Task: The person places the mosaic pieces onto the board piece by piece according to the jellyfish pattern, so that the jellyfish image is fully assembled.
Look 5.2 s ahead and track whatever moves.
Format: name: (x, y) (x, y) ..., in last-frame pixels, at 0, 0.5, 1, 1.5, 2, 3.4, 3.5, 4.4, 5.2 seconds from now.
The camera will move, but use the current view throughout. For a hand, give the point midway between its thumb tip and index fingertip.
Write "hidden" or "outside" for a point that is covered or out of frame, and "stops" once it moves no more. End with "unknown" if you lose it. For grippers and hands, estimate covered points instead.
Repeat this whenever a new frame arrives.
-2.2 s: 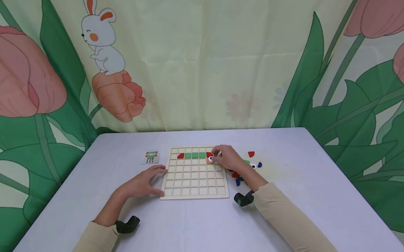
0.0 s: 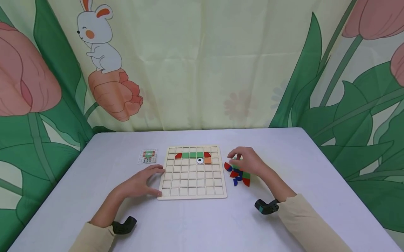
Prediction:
white eye tile: (251, 166) (251, 166) (250, 166) (250, 166) (236, 161) (188, 160) (187, 160) stops
right hand: (231, 161) (250, 166) (252, 168) (249, 168) (235, 163) (189, 163) (188, 162) (189, 159) (228, 160)

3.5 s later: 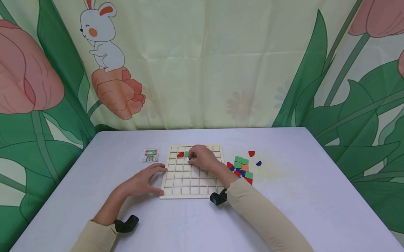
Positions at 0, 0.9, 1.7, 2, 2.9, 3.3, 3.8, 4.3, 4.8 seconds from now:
orange square tile: (245, 167) (245, 167) (245, 167) (245, 168) (246, 167) (234, 164) (216, 161) (205, 160) (196, 160)
right hand: (190, 161) (191, 158) (231, 160) (244, 167) (248, 170) (236, 166) (217, 162) (207, 162) (197, 163)

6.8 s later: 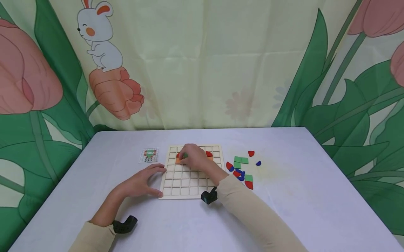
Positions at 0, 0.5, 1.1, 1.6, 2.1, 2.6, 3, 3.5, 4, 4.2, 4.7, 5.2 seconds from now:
red quarter-circle tile: (229, 165) (229, 165) (229, 165) (229, 165) (229, 165) (227, 165) (227, 164) (213, 164) (199, 165) (195, 166) (187, 169) (181, 168)
right hand: (181, 161) (192, 158) (206, 160) (223, 161) (229, 166) (229, 168) (228, 166) (214, 167) (201, 168) (197, 169) (189, 172) (183, 172)

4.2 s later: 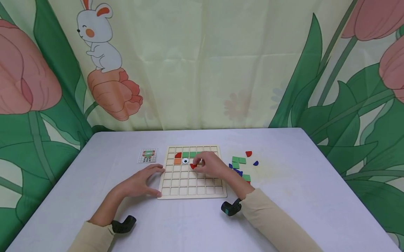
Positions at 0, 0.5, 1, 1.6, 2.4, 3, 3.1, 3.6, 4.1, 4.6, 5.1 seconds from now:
red quarter-circle tile: (193, 166) (186, 169) (180, 168) stops
right hand: (195, 169) (188, 172) (182, 172) (179, 169) (192, 166) (209, 164) (212, 163) (234, 158) (245, 161) (246, 162) (240, 161)

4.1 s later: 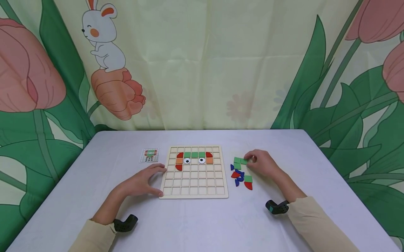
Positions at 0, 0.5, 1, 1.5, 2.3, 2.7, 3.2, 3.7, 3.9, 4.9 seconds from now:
green square tile: (244, 161) (244, 161) (239, 160) (216, 162) (191, 169) (188, 169) stops
right hand: (247, 162) (247, 162) (241, 162) (218, 164) (194, 170) (190, 170) (189, 171) (197, 168) (208, 166) (243, 162)

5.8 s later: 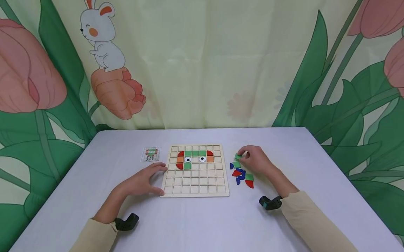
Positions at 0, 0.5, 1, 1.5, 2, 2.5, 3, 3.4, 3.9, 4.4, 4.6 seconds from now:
green square tile: (238, 157) (216, 160) (201, 167) (194, 167) stops
green square tile: (237, 165) (237, 165) (237, 165) (237, 165) (237, 165) (237, 165) (237, 165) (236, 165) (236, 164) (223, 164) (215, 166)
right hand: (240, 159) (219, 162) (203, 168) (197, 169) (198, 167) (215, 163) (234, 162) (239, 165) (238, 165) (225, 165) (217, 168)

